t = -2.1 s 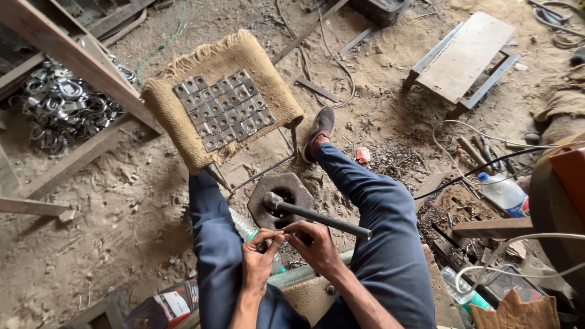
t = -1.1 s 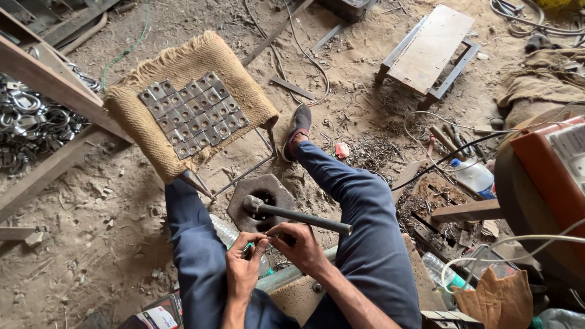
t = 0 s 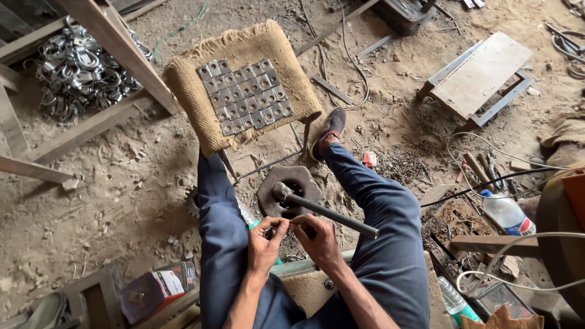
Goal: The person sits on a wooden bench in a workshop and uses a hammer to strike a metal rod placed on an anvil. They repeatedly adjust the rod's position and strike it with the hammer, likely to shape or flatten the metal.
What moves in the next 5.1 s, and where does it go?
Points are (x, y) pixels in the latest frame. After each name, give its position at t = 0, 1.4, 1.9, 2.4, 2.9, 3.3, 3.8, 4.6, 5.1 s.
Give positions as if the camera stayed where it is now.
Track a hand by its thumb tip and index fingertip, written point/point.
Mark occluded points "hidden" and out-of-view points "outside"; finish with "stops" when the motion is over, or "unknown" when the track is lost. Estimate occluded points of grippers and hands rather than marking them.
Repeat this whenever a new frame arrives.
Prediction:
right hand: (292, 228)/(292, 221) (294, 231)/(296, 227) (299, 231)/(301, 227) (302, 231)/(302, 229) (298, 228)/(300, 227) (298, 228)/(300, 224) (298, 232)/(300, 230) (297, 231)/(298, 229) (295, 229)/(296, 226)

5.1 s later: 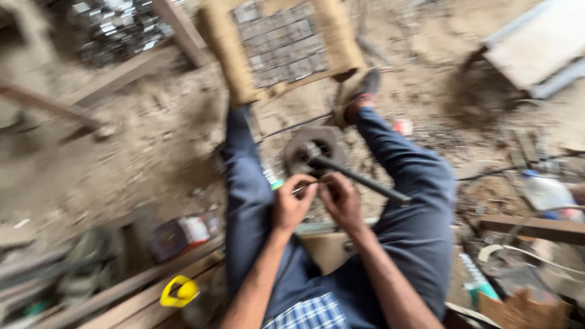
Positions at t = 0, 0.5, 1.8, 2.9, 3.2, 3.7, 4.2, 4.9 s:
small metal hinge plate with pin: (303, 188) (305, 187) (307, 184) (307, 185) (309, 184) (311, 189) (317, 192) (298, 187)
left hand: (314, 185)/(312, 181) (319, 183)/(315, 181) (321, 180)/(320, 180) (319, 180)/(321, 182) (321, 182)/(324, 181) (323, 191)/(326, 184) (325, 190)/(331, 187) (303, 181)/(310, 184)
right hand: (320, 186)/(321, 184) (325, 187)/(325, 182) (326, 180)/(327, 177) (323, 181)/(324, 178) (325, 180)/(326, 177) (328, 184)/(329, 181) (334, 188)/(334, 185) (315, 193)/(317, 189)

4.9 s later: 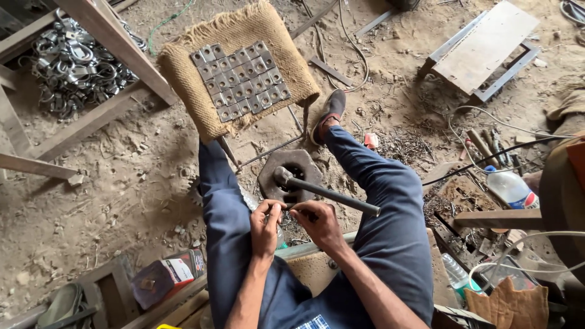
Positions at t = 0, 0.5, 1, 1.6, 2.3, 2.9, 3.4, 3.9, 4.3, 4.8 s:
metal-handled hammer: (324, 192) (324, 192) (324, 192) (324, 192) (324, 192) (316, 199) (311, 190) (315, 177) (316, 180) (322, 180)
small metal hinge plate with pin: (274, 211) (280, 210) (286, 210) (278, 208) (260, 216) (235, 184) (261, 173) (264, 171) (269, 171) (275, 174)
left hand: (278, 205)/(285, 207) (284, 206)/(290, 207) (293, 206)/(298, 205) (286, 202)/(289, 200) (262, 211)/(261, 204) (246, 185)/(231, 171) (271, 173)/(259, 160) (273, 176)/(259, 161) (277, 178)/(264, 164) (290, 177)/(267, 165)
right hand: (291, 215)/(293, 211) (295, 212)/(298, 208) (302, 206)/(303, 201) (299, 206)/(298, 200) (291, 225)/(283, 217) (324, 208)/(318, 194) (321, 199)/(316, 179) (325, 187)/(317, 168) (326, 190)/(319, 171) (334, 191)/(328, 171)

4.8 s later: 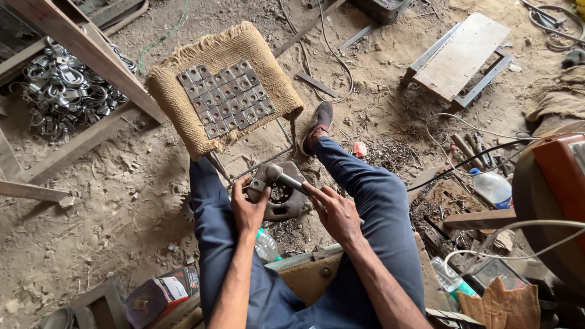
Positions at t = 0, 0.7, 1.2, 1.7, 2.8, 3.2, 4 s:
metal-handled hammer: (305, 189) (303, 188) (304, 188) (303, 189) (304, 189) (303, 188) (284, 187)
small metal hinge plate with pin: (257, 185) (255, 183) (255, 181) (255, 183) (255, 183) (253, 186) (229, 193)
left hand: (272, 187)/(249, 177) (266, 187)/(250, 176) (266, 185)/(250, 179) (266, 187)/(249, 179) (266, 188)/(248, 177) (263, 188)/(247, 177) (206, 193)/(222, 182)
right hand: (313, 198)/(306, 180) (310, 195)/(305, 178) (310, 196)/(304, 178) (310, 197)/(303, 180) (308, 197)/(303, 179) (313, 203)/(306, 189) (262, 216)/(249, 198)

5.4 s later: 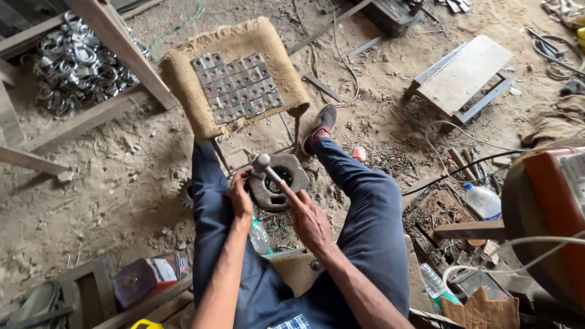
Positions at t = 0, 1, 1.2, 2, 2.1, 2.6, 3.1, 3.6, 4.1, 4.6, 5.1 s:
metal-handled hammer: (284, 186) (277, 186) (276, 185) (243, 175) (243, 174) (258, 177) (307, 180) (297, 157) (282, 164) (263, 163) (259, 172)
small metal hinge plate with pin: (255, 169) (250, 170) (249, 171) (224, 163) (221, 163) (233, 164) (260, 165) (241, 158) (241, 158) (238, 161) (236, 161)
left hand: (237, 174)/(251, 166) (234, 172)/(248, 164) (234, 171)/(248, 162) (207, 159)/(214, 149) (204, 159)/(215, 149) (234, 168)/(232, 155) (268, 169)/(250, 155) (248, 157)/(236, 147) (251, 159)/(236, 148) (207, 154)/(229, 151) (233, 156)/(236, 154)
right hand: (294, 205)/(285, 178) (281, 202)/(275, 179) (281, 204)/(275, 180) (249, 192)/(241, 170) (251, 191)/(243, 170) (267, 196)/(258, 172) (315, 197)/(317, 177) (302, 169)/(306, 164) (285, 175)/(291, 164) (268, 178)/(265, 160) (267, 189)/(260, 170)

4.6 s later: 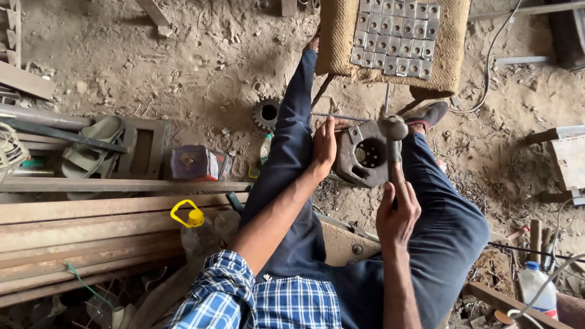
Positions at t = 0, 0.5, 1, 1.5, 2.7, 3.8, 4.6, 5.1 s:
metal-handled hammer: (396, 163) (376, 163) (410, 192) (406, 190) (395, 182) (394, 182) (396, 188) (401, 191)
small metal hinge plate with pin: (354, 134) (353, 134) (348, 141) (354, 139) (335, 134) (371, 141) (370, 146) (366, 151)
left hand: (330, 110)/(348, 117) (354, 128)/(355, 126) (355, 135)/(353, 132) (364, 145)/(358, 129) (345, 128)/(341, 124) (382, 148)/(369, 132) (376, 154)/(368, 135) (374, 158)/(364, 141)
right hand: (390, 181)/(400, 161) (372, 185)/(378, 163) (412, 212)/(417, 192) (393, 217)/(430, 193) (387, 207)/(417, 187) (386, 206)/(417, 185) (391, 210)/(415, 193) (391, 213)/(409, 200)

